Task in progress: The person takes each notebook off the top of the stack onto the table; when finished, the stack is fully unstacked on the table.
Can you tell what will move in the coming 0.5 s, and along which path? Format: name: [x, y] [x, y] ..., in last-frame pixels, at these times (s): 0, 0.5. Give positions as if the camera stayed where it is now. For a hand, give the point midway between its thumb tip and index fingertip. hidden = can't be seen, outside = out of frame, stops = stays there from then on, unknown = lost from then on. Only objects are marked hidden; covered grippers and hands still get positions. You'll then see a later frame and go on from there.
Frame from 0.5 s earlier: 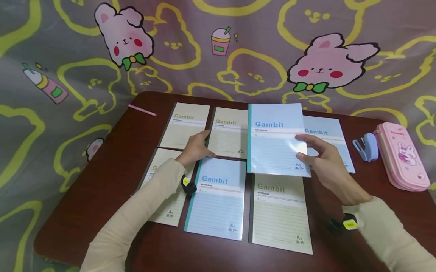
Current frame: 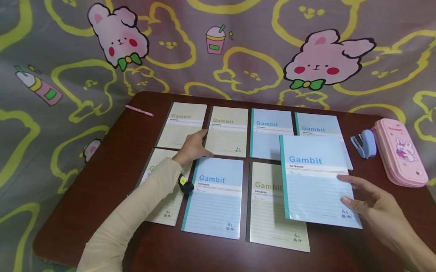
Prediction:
light blue Gambit notebook: [318, 180] [349, 212]
right hand: [339, 186] [375, 222]

